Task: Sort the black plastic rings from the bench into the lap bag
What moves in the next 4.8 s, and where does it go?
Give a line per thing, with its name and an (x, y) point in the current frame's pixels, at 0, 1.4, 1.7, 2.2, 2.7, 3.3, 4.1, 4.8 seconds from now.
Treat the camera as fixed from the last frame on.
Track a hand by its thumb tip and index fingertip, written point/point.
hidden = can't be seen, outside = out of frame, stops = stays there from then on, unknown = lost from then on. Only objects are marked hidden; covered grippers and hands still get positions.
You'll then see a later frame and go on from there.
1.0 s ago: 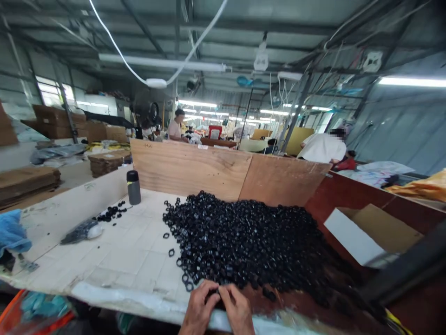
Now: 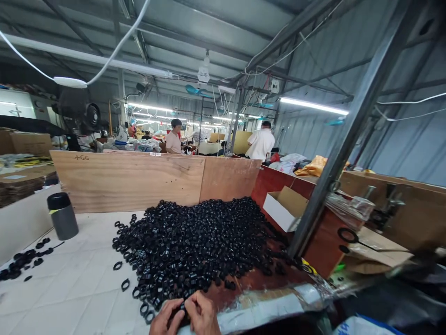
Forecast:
black plastic ring: hidden hidden (222, 285) (201, 292) (197, 294) (204, 294) stops
left hand: (183, 311)/(185, 302) outside (201, 303)/(203, 294) (194, 298)/(200, 296) unknown
right hand: (187, 302)/(185, 309) (223, 303)/(225, 304) (226, 289)/(226, 288) (203, 294)/(202, 288) (199, 296)/(200, 288) (207, 299)/(207, 293) (206, 294)/(210, 300) (209, 298)/(207, 300)

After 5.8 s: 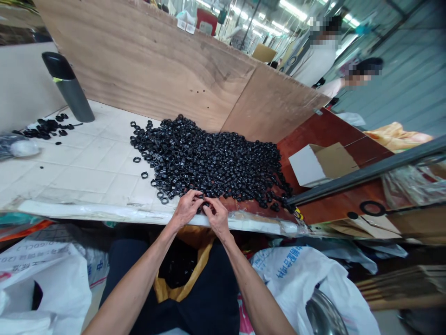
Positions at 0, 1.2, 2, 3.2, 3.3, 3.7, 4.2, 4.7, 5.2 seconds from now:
black plastic ring: (205, 204) (204, 199) (207, 199) (207, 198) (206, 199) (204, 213) hidden hidden hidden
left hand: (202, 200)/(203, 195) (204, 202)/(207, 197) (204, 201)/(207, 196) (203, 202)/(207, 197) (203, 201)/(207, 197) (201, 216)/(206, 210) (195, 213)/(195, 208) (188, 205)/(193, 204) (191, 203)/(192, 203)
right hand: (207, 206)/(204, 199) (207, 198)/(207, 200) (209, 200)/(209, 201) (214, 199)/(208, 207) (211, 201)/(208, 208) (206, 215)/(205, 212) (199, 214)/(196, 206) (199, 209)/(199, 206) (201, 206)/(203, 205)

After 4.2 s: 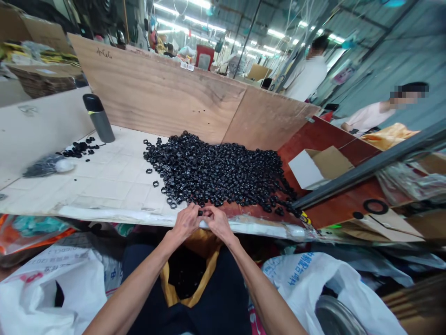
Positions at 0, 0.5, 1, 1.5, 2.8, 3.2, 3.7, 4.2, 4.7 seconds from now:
left hand: (201, 216)/(201, 212) (195, 208)/(199, 208) (197, 207)/(199, 207) (198, 210)/(201, 204) (201, 211)/(202, 206) (201, 212)/(204, 207) (200, 210)/(202, 205) (199, 208)/(200, 205) (199, 218)/(202, 213)
right hand: (205, 217)/(203, 210) (205, 212)/(204, 210) (207, 210)/(209, 208) (209, 209)/(210, 207) (205, 204)/(203, 211) (206, 205)/(203, 212) (206, 205)/(203, 211) (204, 209)/(201, 210) (203, 217)/(204, 217)

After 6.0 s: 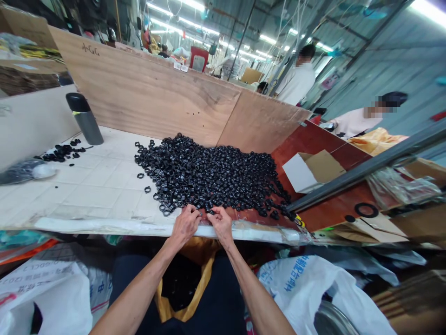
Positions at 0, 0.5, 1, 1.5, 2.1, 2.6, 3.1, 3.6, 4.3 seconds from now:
black plastic ring: (210, 212) (202, 212) (200, 211) (199, 213) (200, 213) (199, 210) hidden hidden hidden
left hand: (199, 217)/(200, 217) (199, 217)/(200, 209) (198, 214)/(200, 210) (197, 215)/(200, 212) (198, 215)/(199, 211) (197, 214)/(198, 211) (201, 223)/(201, 224) (191, 214)/(191, 209) (194, 213)/(195, 212)
right hand: (209, 214)/(211, 210) (207, 215)/(208, 208) (203, 214)/(203, 207) (202, 211)/(199, 215) (205, 210)/(203, 219) (202, 214)/(200, 215) (207, 217)/(208, 222) (200, 216)/(199, 213) (201, 214)/(200, 210)

